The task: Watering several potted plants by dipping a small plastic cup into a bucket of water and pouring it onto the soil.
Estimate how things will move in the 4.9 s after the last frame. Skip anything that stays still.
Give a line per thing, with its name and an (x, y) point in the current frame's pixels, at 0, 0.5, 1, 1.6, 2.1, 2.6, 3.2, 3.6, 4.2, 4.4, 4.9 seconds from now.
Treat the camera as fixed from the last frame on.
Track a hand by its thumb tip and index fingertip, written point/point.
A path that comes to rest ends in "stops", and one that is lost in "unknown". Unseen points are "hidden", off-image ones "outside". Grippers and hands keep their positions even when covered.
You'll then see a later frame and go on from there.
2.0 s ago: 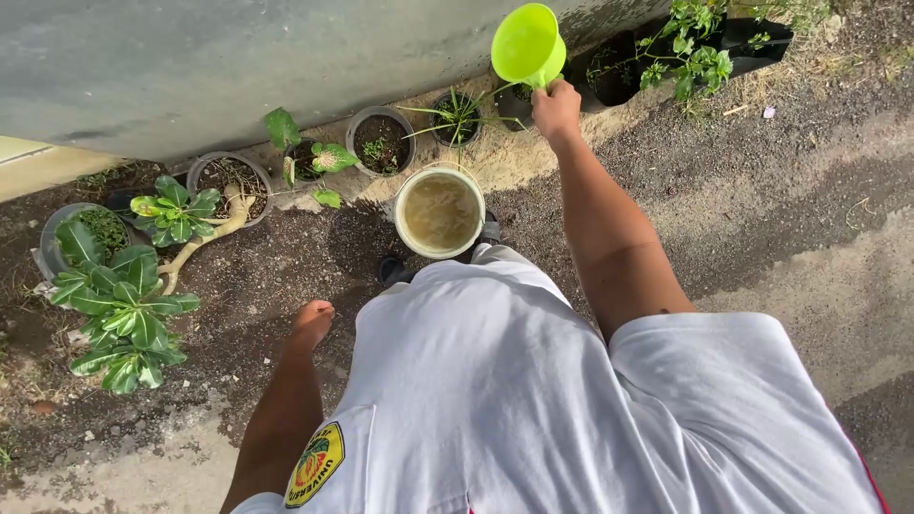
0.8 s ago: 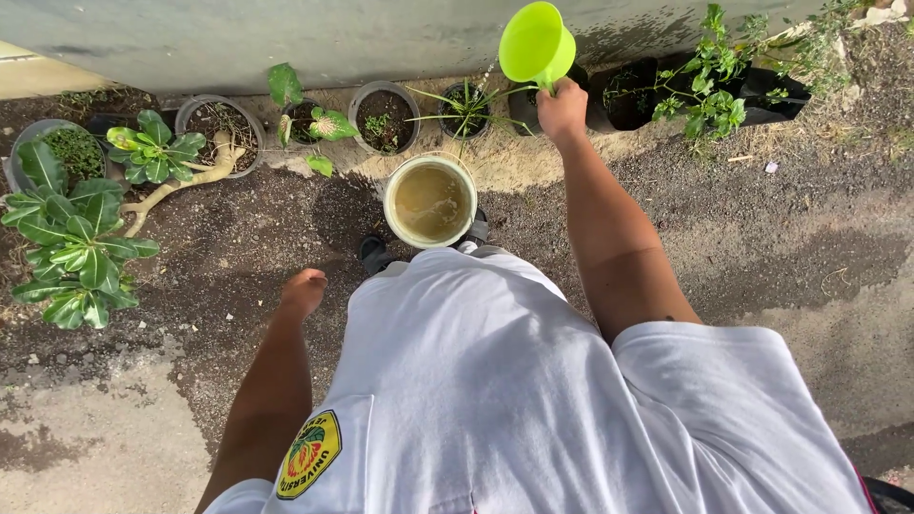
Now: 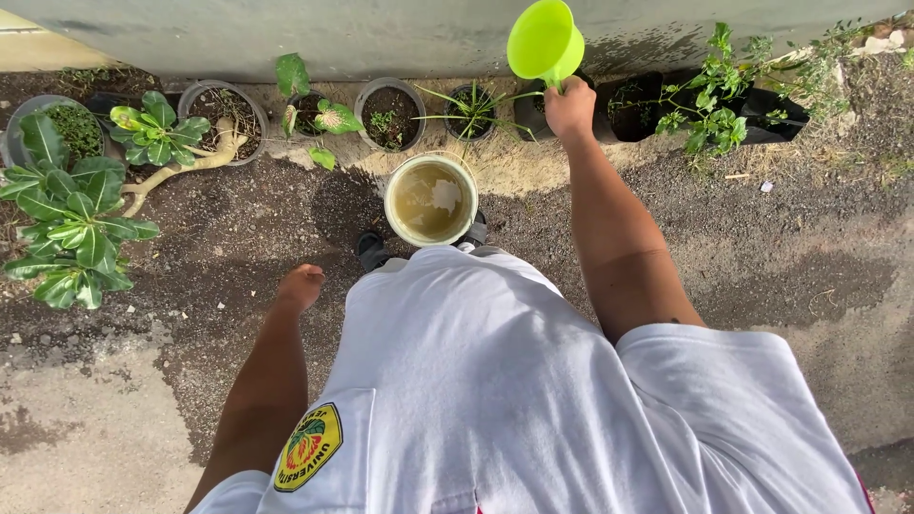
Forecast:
lime green plastic dipper cup: (546, 41) (546, 35) (544, 31) (546, 22) (541, 21) (542, 17) (546, 14) (547, 18) (557, 35) stops
left hand: (317, 276)/(321, 272) (316, 270)/(319, 265) (319, 271)/(322, 268) (317, 266)/(321, 265) (317, 267)/(322, 268) (312, 264)/(317, 265) (323, 264)/(325, 262) (360, 245)/(365, 254) (371, 267)/(372, 271) (374, 266)/(376, 269) (369, 280)/(367, 282)
right hand: (556, 93)/(562, 102) (557, 86)/(562, 95) (558, 81)/(565, 90) (560, 78)/(567, 84) (556, 75)/(563, 84) (557, 73)/(564, 81) (562, 71)/(570, 80) (565, 77)/(576, 83) (572, 89)/(582, 95) (573, 91)/(581, 97) (567, 90)/(571, 92)

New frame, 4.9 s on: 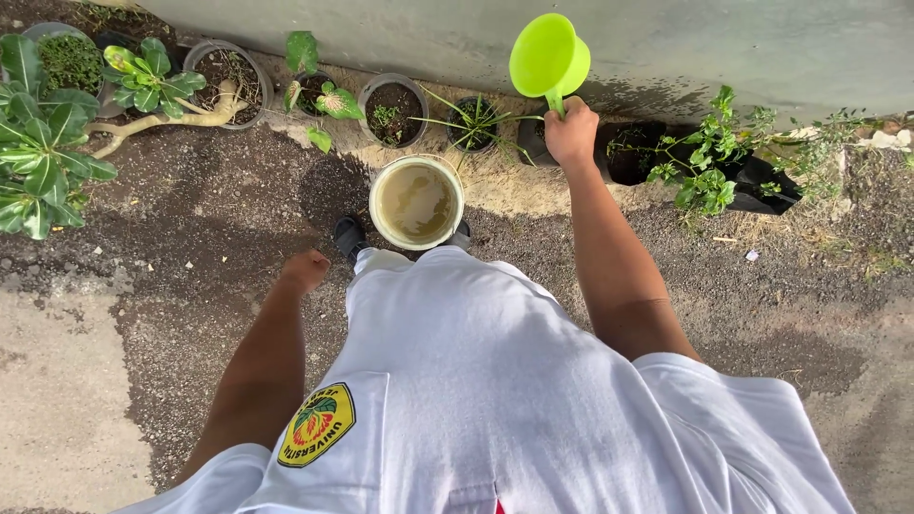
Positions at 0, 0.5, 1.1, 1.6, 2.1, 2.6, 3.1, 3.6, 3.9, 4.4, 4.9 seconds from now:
lime green plastic dipper cup: (548, 59) (547, 54) (548, 45) (541, 45) (544, 40) (537, 38) (502, 22) (397, 21) (330, 16) (272, 10) (246, 1)
left hand: (328, 265)/(328, 266) (335, 257)/(337, 259) (339, 247)/(342, 251) (340, 257)/(340, 260) (338, 256)/(340, 261) (334, 263)/(337, 266) (319, 270)/(326, 274) (272, 274)/(282, 279) (235, 284)/(245, 289) (192, 283)/(210, 283) (170, 270)/(185, 274)
right hand: (556, 116)/(560, 119) (555, 113)/(559, 114) (557, 105)/(560, 111) (553, 106)/(557, 111) (555, 104)/(562, 109) (551, 98)/(555, 103) (519, 82)/(525, 88) (427, 78)/(425, 86) (361, 63)/(364, 71) (302, 43)/(308, 50) (278, 37)/(279, 42)

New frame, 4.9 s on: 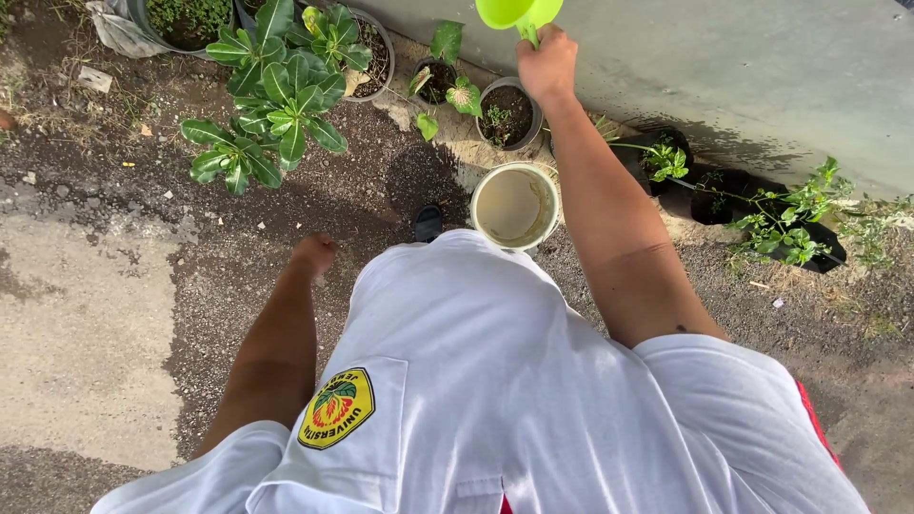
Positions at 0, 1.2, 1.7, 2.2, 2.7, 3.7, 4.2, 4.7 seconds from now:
lime green plastic dipper cup: (518, 10) outside outside outside outside outside outside outside
left hand: (331, 244)/(338, 248) (342, 295)/(347, 302) (283, 199)/(290, 205) (252, 221)/(256, 222) (268, 205)/(259, 221) stops
right hand: (530, 48)/(537, 55) (528, 51)/(530, 53) (516, 42)/(524, 48) (508, 41)/(510, 46) (503, 43)/(503, 46) (512, 36)/(516, 40) (507, 34)/(508, 37) (507, 30)/(508, 33)

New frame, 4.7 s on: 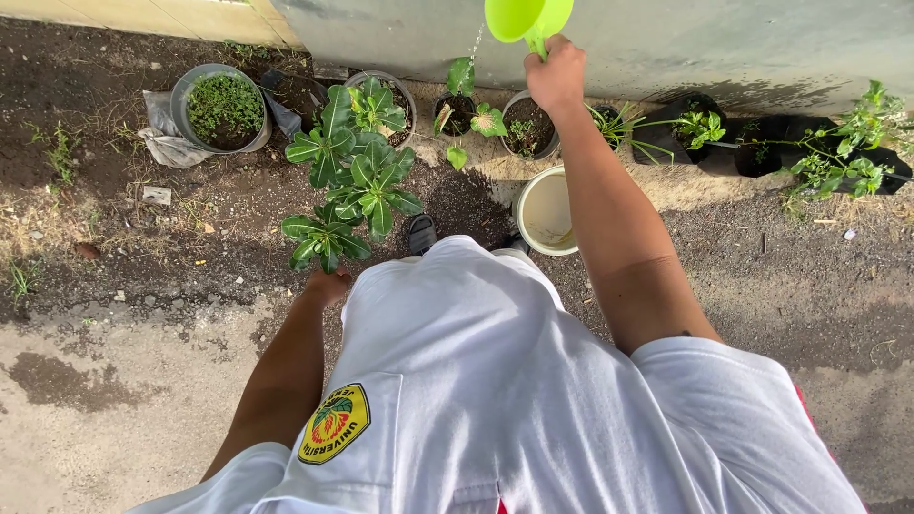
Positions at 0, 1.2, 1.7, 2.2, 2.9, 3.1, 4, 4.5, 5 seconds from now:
lime green plastic dipper cup: (528, 16) (525, 17) (524, 21) (522, 24) (517, 26) (518, 30) stops
right hand: (539, 62)/(542, 65) (537, 58)/(541, 60) (536, 66)/(538, 69) (535, 71)/(537, 73) (531, 74)/(530, 76) (532, 78)/(530, 81) (529, 77)/(530, 83) (534, 76)/(533, 79) (537, 75)/(538, 79)

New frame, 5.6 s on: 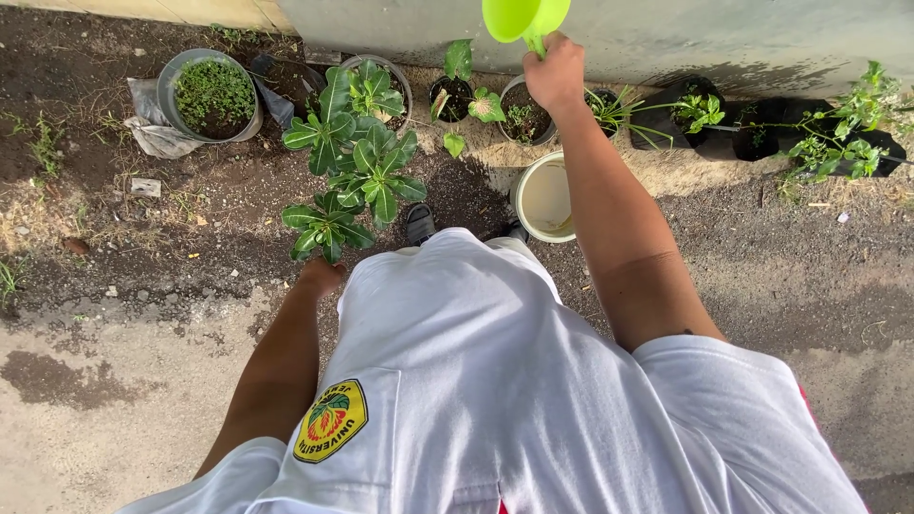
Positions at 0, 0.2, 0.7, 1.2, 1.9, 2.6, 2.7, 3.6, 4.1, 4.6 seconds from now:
lime green plastic dipper cup: (526, 16) (526, 12) (527, 7) (527, 5) (525, 6) (530, 4) (531, 4) (537, 5) stops
right hand: (538, 62)/(536, 64) (540, 60)/(538, 62) (541, 50)/(543, 53) (541, 49)/(540, 52) (538, 41)/(540, 42) (544, 40)/(548, 43) (544, 37)/(549, 42) (549, 37)/(555, 42) (553, 38)/(558, 41) (557, 41)/(560, 44)

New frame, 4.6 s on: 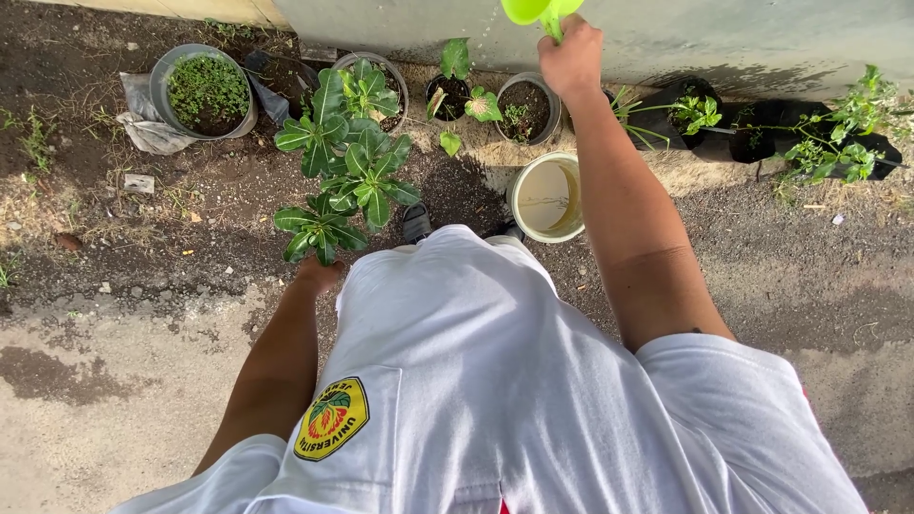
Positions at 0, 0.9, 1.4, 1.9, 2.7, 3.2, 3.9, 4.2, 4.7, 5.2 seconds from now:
lime green plastic dipper cup: (541, 9) (537, 9) (528, 10) (519, 12) (514, 23) stops
right hand: (555, 45)/(558, 48) (551, 46)/(555, 49) (541, 47)/(542, 47) (534, 53)/(537, 54) (529, 54)/(531, 55) (530, 67)/(528, 67) stops

